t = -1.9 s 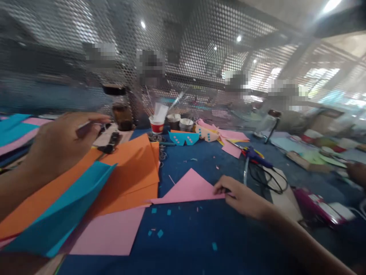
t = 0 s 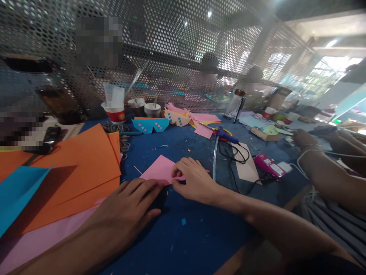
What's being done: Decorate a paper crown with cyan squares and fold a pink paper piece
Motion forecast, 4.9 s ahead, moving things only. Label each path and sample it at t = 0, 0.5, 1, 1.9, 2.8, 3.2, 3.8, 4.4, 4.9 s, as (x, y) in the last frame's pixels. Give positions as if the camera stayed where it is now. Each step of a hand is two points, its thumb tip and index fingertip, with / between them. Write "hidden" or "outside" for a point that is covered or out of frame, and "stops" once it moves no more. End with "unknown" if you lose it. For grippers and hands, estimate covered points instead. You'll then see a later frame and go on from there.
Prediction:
pink triangular folded paper: (161, 171) (162, 172) (163, 172) (164, 172) (163, 172) (163, 176) (168, 182) stops
black smartphone: (16, 130) (16, 130) (16, 130) (16, 130) (16, 130) (16, 130) (16, 130) (7, 130) (15, 129)
left hand: (160, 208)/(166, 185) (160, 208)/(166, 185) (159, 208)/(166, 185) (159, 209)/(166, 186) (157, 210)/(160, 188) (139, 193)/(146, 183) outside (2, 137)/outside (5, 138)/outside
right hand: (175, 180)/(174, 177) (184, 179)/(177, 178) (195, 174)/(186, 175) (199, 174)/(190, 174) (203, 173)/(190, 174) (205, 175)/(192, 175) stops

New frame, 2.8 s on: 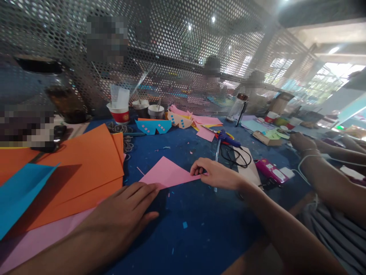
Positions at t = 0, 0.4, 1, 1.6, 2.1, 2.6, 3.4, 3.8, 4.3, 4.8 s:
pink triangular folded paper: (166, 174) (166, 178) (170, 184) (170, 184) (169, 184) (169, 185) (170, 183) stops
black smartphone: (17, 128) (17, 128) (17, 128) (14, 128) (22, 126) (20, 137) (14, 165) (1, 165) (10, 165) (6, 165)
left hand: (159, 212)/(163, 190) (142, 194)/(149, 185) outside (12, 134)/outside (14, 135)/(1, 127) unknown

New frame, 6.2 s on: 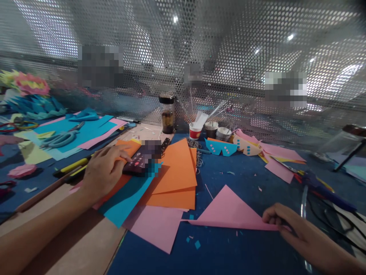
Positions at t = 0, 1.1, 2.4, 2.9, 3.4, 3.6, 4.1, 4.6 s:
pink triangular folded paper: (228, 212) (224, 210) (230, 205) (229, 205) (231, 204) (230, 203) stops
black smartphone: (142, 159) (146, 156) (150, 157) stops
left hand: (121, 158)/(129, 159) (139, 162)/(147, 153) (211, 210)/(206, 214) (208, 208)/(204, 213) (205, 216)/(219, 217) (205, 216)/(220, 217) (217, 215)/(215, 215) (218, 207)/(214, 210)
right hand: (278, 232)/(264, 223) (282, 232)/(263, 222) (277, 223)/(263, 220) (277, 224)/(265, 221) (269, 219)/(261, 219) (252, 215)/(251, 217) (247, 221)/(248, 224) (247, 215)/(250, 219)

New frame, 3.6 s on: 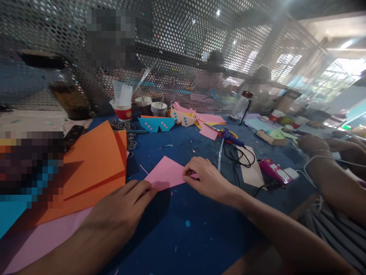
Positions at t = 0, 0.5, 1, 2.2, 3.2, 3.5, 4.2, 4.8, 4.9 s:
left hand: (139, 197)/(158, 190) (151, 190)/(155, 190) (153, 183)/(153, 187) (144, 194)/(163, 185) (142, 196)/(163, 186) stops
right hand: (187, 175)/(186, 177) (182, 182)/(184, 183) (182, 177)/(185, 179) (170, 180)/(170, 180) (186, 178)/(181, 176) (194, 176)/(189, 174) (198, 176)/(191, 174) (202, 174)/(193, 173) (199, 173)/(192, 171)

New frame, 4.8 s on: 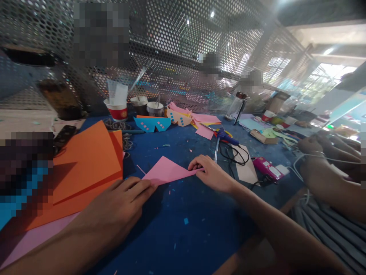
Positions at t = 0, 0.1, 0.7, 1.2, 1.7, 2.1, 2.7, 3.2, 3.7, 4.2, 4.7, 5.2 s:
pink triangular folded paper: (165, 173) (165, 173) (165, 172) (164, 172) (163, 173) (163, 174) (162, 174) (166, 171) (153, 162) (163, 182) (167, 188) (163, 192)
left hand: (136, 198)/(157, 189) (136, 197)/(157, 189) (136, 199)/(157, 188) (134, 200)/(154, 190) (120, 206)/(140, 195) (111, 214)/(127, 200) (114, 207)/(127, 196) (120, 199)/(127, 189) (160, 181)/(162, 180) (156, 179)/(144, 192) (160, 182)/(158, 183) (156, 183)/(158, 181)
right hand: (199, 173)/(190, 172) (196, 172)/(189, 170) (201, 171)/(191, 170) (189, 175)/(181, 180) (190, 175)/(181, 179) (189, 175)/(181, 179) (181, 177)/(179, 176) (186, 170)/(185, 175) (168, 191)/(170, 193) (164, 165)/(168, 162) (168, 164)/(175, 171) (169, 176)/(167, 170)

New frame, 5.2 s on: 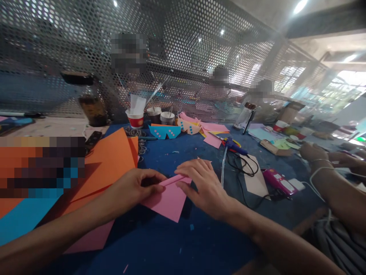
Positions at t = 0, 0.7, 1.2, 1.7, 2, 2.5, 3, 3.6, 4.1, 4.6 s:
left hand: (166, 186)/(167, 185) (163, 187)/(168, 192) (160, 196)/(166, 202) (162, 196)/(166, 202) (162, 195)/(167, 202) (165, 207)/(166, 204) (166, 200)/(163, 203) (167, 195)/(164, 200) (169, 193)/(162, 201) (166, 196)/(162, 202)
right hand: (179, 180)/(177, 175) (180, 180)/(180, 181) (181, 179)/(178, 181) (195, 186)/(191, 191) (175, 218)/(180, 202) (170, 208)/(177, 200) (174, 197)/(179, 197) (177, 193)/(180, 194) stops

